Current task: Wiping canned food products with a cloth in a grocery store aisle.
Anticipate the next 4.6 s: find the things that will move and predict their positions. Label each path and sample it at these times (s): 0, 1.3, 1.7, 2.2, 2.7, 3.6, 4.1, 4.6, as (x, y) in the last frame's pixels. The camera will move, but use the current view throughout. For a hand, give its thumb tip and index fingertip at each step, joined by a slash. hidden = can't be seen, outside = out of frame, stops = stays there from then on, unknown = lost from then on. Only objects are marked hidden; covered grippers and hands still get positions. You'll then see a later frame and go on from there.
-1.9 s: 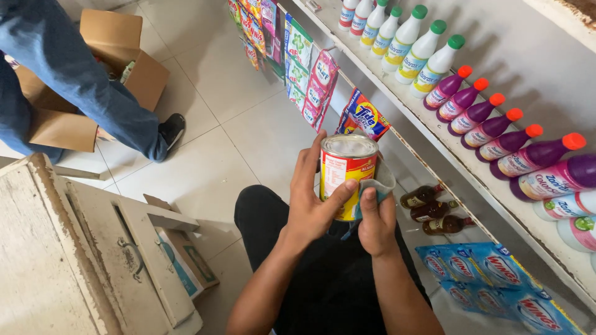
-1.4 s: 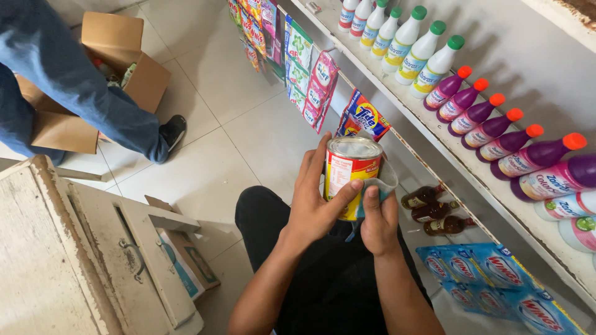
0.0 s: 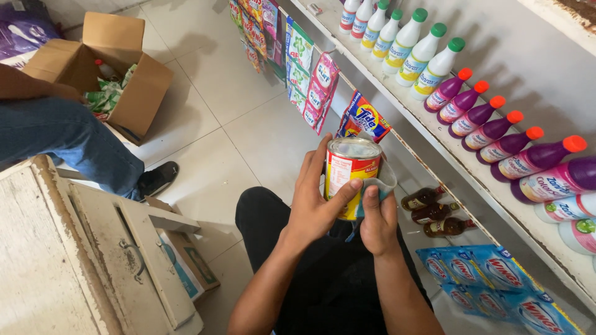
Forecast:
red and yellow Alaska milk can: (352, 178) (351, 176) (353, 176) (353, 176) (355, 180) (349, 173) (370, 176) (360, 174)
blue and grey wiping cloth: (377, 192) (376, 189) (377, 189) (378, 189) (380, 191) (376, 184) (371, 216) (375, 188)
left hand: (361, 184)/(330, 137) (360, 181)/(328, 136) (361, 182)/(330, 136) (362, 182)/(332, 136) (363, 187)/(337, 137) (364, 182)/(322, 135) (370, 187)/(349, 137) (353, 171)/(336, 128)
right hand: (371, 184)/(359, 164) (369, 178)/(357, 162) (369, 180)/(362, 158) (369, 181)/(363, 158) (374, 185)/(372, 162) (361, 184)/(380, 147) (411, 171)/(388, 160) (380, 181)/(392, 143)

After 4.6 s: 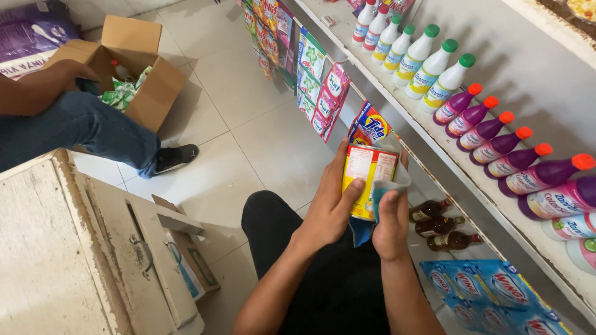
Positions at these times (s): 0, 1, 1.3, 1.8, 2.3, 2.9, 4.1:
red and yellow Alaska milk can: (369, 181) (369, 183) (368, 183) (369, 182) (380, 188) (383, 191) (380, 199)
blue and grey wiping cloth: (384, 195) (382, 192) (381, 195) (385, 199) (394, 203) (396, 207) (403, 210)
left hand: (363, 178)/(347, 136) (366, 185)/(349, 141) (366, 185)/(348, 140) (367, 188)/(348, 141) (367, 194)/(367, 152) (378, 205)/(380, 164) (382, 207)/(369, 155)
right hand: (389, 189)/(401, 153) (372, 201)/(402, 156) (380, 207)/(404, 160) (401, 196)/(406, 153) (409, 194)/(416, 152) (429, 191)/(399, 171) (425, 184)/(391, 172)

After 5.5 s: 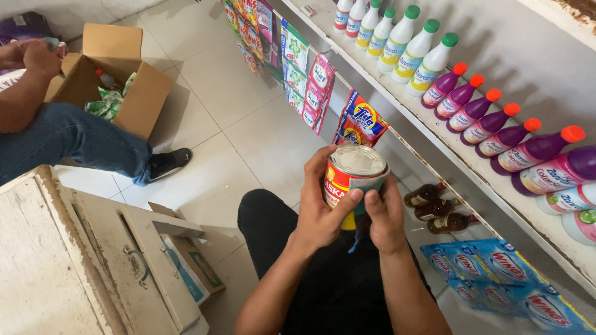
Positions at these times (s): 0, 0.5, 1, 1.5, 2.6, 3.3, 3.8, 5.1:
red and yellow Alaska milk can: (354, 184) (359, 187) (360, 181) (364, 181) (367, 190) (366, 190) (368, 190) (326, 171)
blue and grey wiping cloth: (369, 191) (372, 193) (378, 186) (370, 187) (383, 195) (380, 192) (377, 183) (339, 159)
left hand: (363, 194)/(334, 146) (358, 198)/(343, 147) (358, 196)/(336, 142) (373, 208)/(337, 145) (374, 218)/(356, 145) (388, 221)/(351, 144) (400, 221)/(355, 147) (354, 201)/(297, 138)
right hand: (366, 196)/(368, 158) (367, 194)/(373, 157) (365, 183)/(376, 150) (368, 189)/(375, 152) (400, 170)/(370, 167) (386, 165)/(360, 162) (378, 163)/(371, 147) (345, 151)/(326, 136)

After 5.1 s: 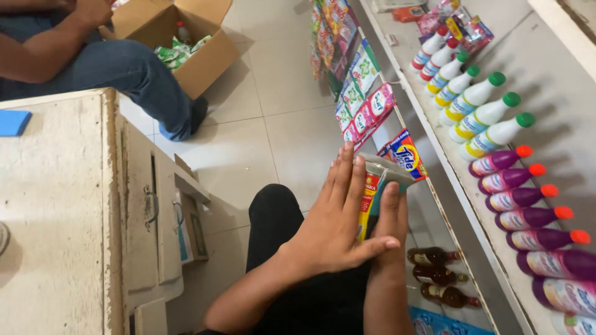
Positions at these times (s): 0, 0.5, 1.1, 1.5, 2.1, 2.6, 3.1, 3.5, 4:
red and yellow Alaska milk can: (372, 200) (335, 198) (326, 193) (335, 222) (330, 245) (310, 243) (329, 223) (340, 197) (348, 198)
blue and grey wiping cloth: (386, 193) (355, 189) (335, 185) (354, 208) (351, 228) (328, 220) (349, 213) (351, 193) (362, 194)
left hand: (393, 242)/(361, 160) (324, 208)/(313, 153) (353, 223)/(306, 166) (345, 259)/(322, 191) (339, 286)/(296, 211) (336, 270)/(288, 209) (333, 236)/(309, 175) (357, 209)/(325, 156) (362, 205)/(334, 155)
right hand: (397, 189)/(380, 165) (367, 179)/(351, 160) (342, 185)/(331, 165) (365, 203)/(343, 185) (364, 214)/(333, 199) (333, 216)/(319, 195) (359, 195)/(335, 184) (361, 179)/(342, 168) (373, 182)/(354, 171)

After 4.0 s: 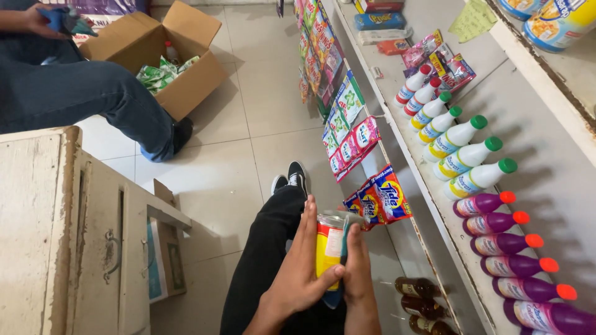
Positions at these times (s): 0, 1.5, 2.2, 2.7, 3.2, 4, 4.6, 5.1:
red and yellow Alaska milk can: (331, 248) (309, 250) (298, 255) (301, 253) (315, 257) (307, 241) (312, 245) (312, 250)
blue and grey wiping cloth: (346, 240) (328, 236) (315, 237) (322, 235) (338, 250) (331, 242) (334, 236) (332, 243)
left hand: (343, 265)/(315, 204) (319, 270)/(284, 213) (303, 258)/(275, 216) (302, 255)/(280, 213) (305, 262)/(295, 222) (323, 280)/(280, 214) (333, 282)/(286, 216) (335, 295)/(287, 214)
right hand: (357, 229)/(339, 213) (338, 223)/(313, 207) (317, 231)/(308, 208) (318, 237)/(316, 211) (343, 227)/(314, 212) (338, 218)/(316, 215) (329, 223)/(314, 205) (332, 224)/(312, 214)

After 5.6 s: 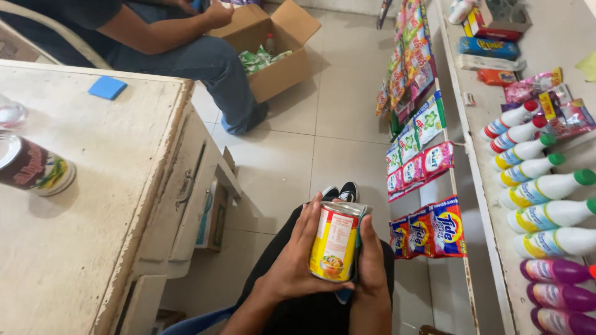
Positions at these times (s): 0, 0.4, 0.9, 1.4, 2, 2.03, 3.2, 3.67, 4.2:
red and yellow Alaska milk can: (335, 242) (326, 243) (322, 237) (327, 234) (332, 235) (330, 235) (309, 232) (311, 235) (318, 236)
blue and grey wiping cloth: (359, 239) (352, 240) (343, 227) (351, 215) (354, 236) (353, 236) (328, 233) (328, 237) (339, 230)
left hand: (349, 289)/(320, 201) (337, 278)/(306, 202) (334, 268)/(299, 203) (329, 254)/(305, 202) (333, 261)/(313, 198) (332, 256)/(311, 197) (303, 240)/(285, 194) (305, 252)/(287, 198) (315, 248)/(295, 200)
right hand: (369, 219)/(336, 204) (359, 214)/(325, 204) (344, 213)/(332, 197) (353, 213)/(337, 193) (363, 211)/(340, 200) (360, 212)/(338, 200) (346, 220)/(322, 197) (335, 227)/(321, 200) (329, 225)/(329, 201)

